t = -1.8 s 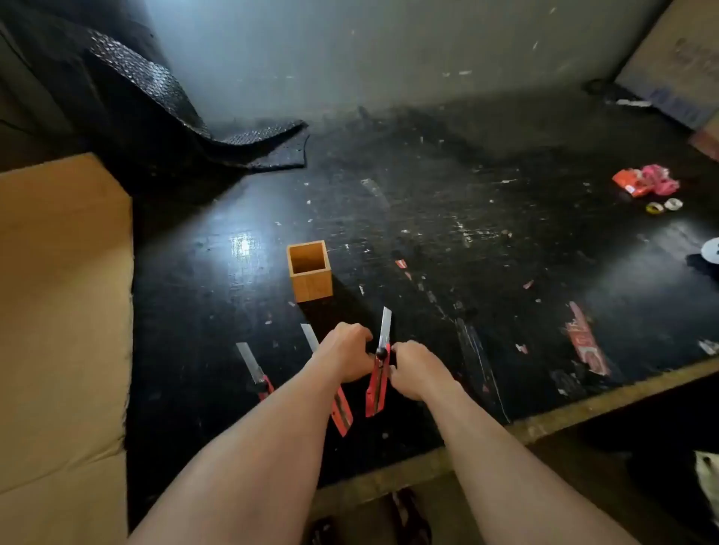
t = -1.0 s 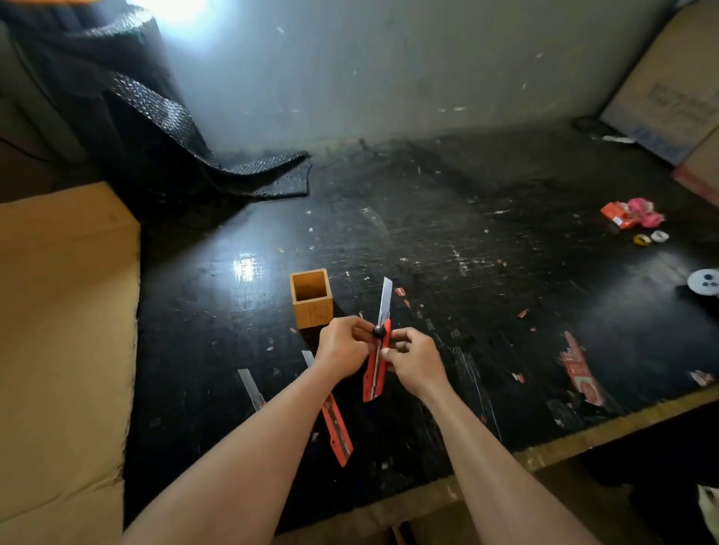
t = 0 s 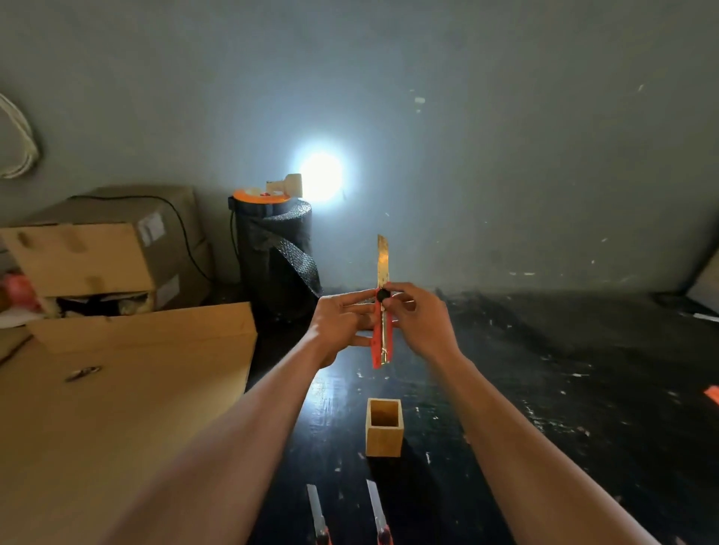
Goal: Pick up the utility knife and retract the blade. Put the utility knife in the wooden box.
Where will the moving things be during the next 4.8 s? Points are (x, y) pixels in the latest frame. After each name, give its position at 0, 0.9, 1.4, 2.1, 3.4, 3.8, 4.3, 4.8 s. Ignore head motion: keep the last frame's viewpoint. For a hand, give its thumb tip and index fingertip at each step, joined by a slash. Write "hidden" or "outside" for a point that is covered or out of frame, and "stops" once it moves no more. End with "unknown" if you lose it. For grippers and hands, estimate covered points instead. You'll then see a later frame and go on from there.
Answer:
red utility knife: (382, 324) (385, 285) (385, 277) (386, 285) (393, 383) (387, 400) (392, 400) (391, 405)
left hand: (372, 319)/(381, 298) (378, 287)/(379, 264) (378, 280)/(378, 257) (379, 289)/(379, 266) (393, 425)/(367, 389) (392, 434)/(368, 396) (399, 429)/(374, 391) (397, 433)/(364, 388)
right hand: (390, 297)/(384, 287) (388, 310)/(385, 295) (383, 301)/(386, 293) (383, 307)/(389, 301) (392, 375)/(395, 372) (391, 395)/(389, 395) (400, 395)/(395, 394) (406, 400)/(405, 392)

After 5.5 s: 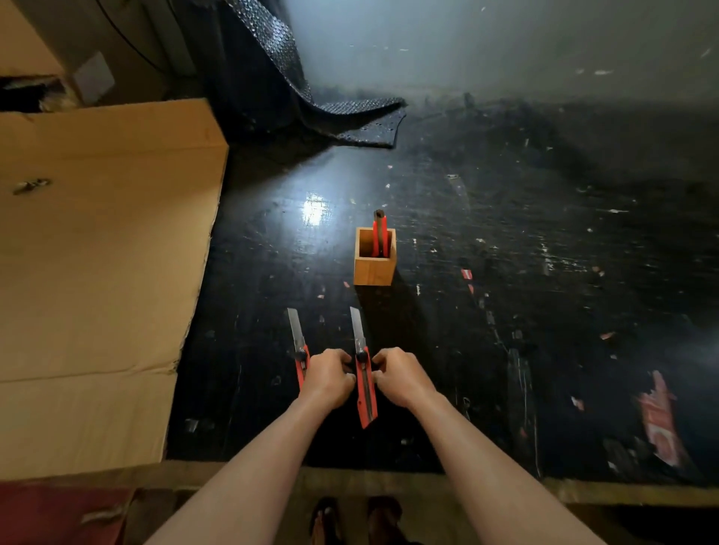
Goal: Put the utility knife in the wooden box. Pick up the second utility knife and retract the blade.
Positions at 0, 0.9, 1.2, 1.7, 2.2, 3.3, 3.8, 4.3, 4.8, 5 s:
red utility knife: (365, 384) (379, 246) (405, 148) (431, 90) (437, 77) (447, 60) (466, 62) (454, 75) (428, 95) (416, 133)
left hand: (353, 375)/(350, 358) (372, 253)/(378, 220) (385, 177)/(395, 134) (400, 131)/(407, 83) (402, 115)/(415, 68) (413, 97)/(418, 37) (427, 99)/(436, 31) (424, 106)/(432, 46) (405, 121)/(411, 67) (398, 155)/(404, 108)
right hand: (372, 371)/(369, 362) (392, 252)/(390, 228) (410, 136)/(412, 99) (428, 68)/(417, 47) (429, 106)/(421, 84) (426, 139)/(429, 104) (431, 137)/(441, 111) (426, 139)/(444, 121) (421, 121)/(436, 101) (414, 124)/(418, 103)

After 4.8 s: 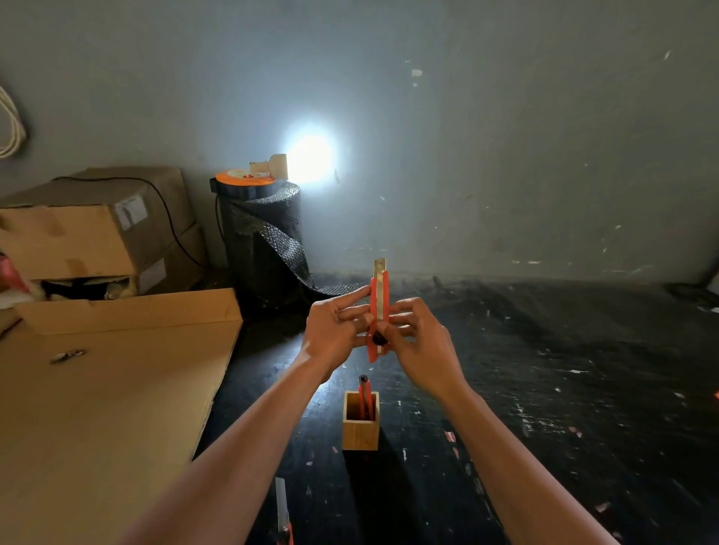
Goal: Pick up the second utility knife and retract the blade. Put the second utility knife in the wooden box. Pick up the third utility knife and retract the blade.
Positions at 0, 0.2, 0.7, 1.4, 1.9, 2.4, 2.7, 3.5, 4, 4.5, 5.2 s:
red utility knife: (379, 310) (377, 328) (365, 380) (351, 399) stops
red utility knife: (285, 533) (285, 533) (285, 533) (285, 533) (285, 533) outside outside (330, 396) (363, 316) (362, 308) (353, 301)
left hand: (370, 320)/(371, 289) (368, 339)/(371, 309) (355, 410)/(341, 381) (351, 421)/(345, 393) (322, 453)/(318, 433) outside/(278, 543) outside (333, 404)/(337, 381) (358, 333)/(364, 301) (354, 321)/(361, 294) (351, 320)/(354, 292)
right hand: (378, 322)/(388, 309) (377, 320)/(380, 307) (367, 371)/(369, 368) (361, 394)/(357, 391) (343, 434)/(342, 429) outside outside (350, 413)/(348, 387) (375, 310)/(377, 285) (369, 284)/(371, 275) (360, 324)/(358, 309)

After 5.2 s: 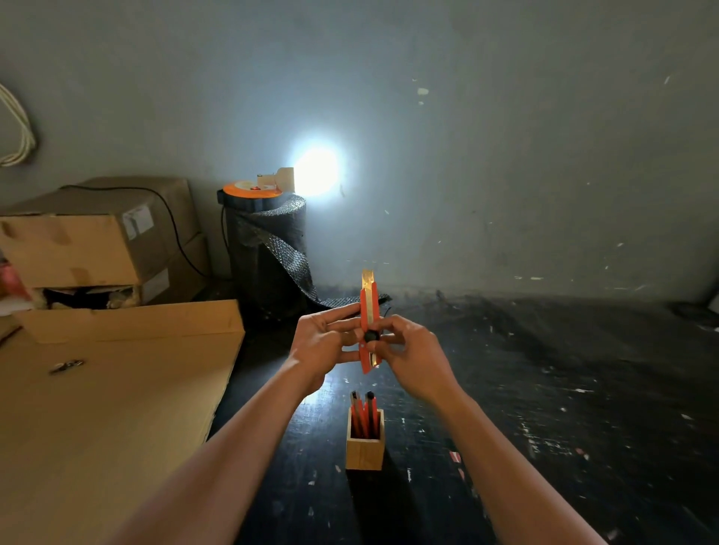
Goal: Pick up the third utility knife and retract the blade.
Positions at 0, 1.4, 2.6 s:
red utility knife: (368, 321) (383, 324) (386, 367)
left hand: (361, 338)/(364, 309) (373, 338)/(376, 306) (372, 383)/(369, 362)
right hand: (370, 341)/(368, 327) (377, 345)/(386, 336) (384, 365)/(386, 359)

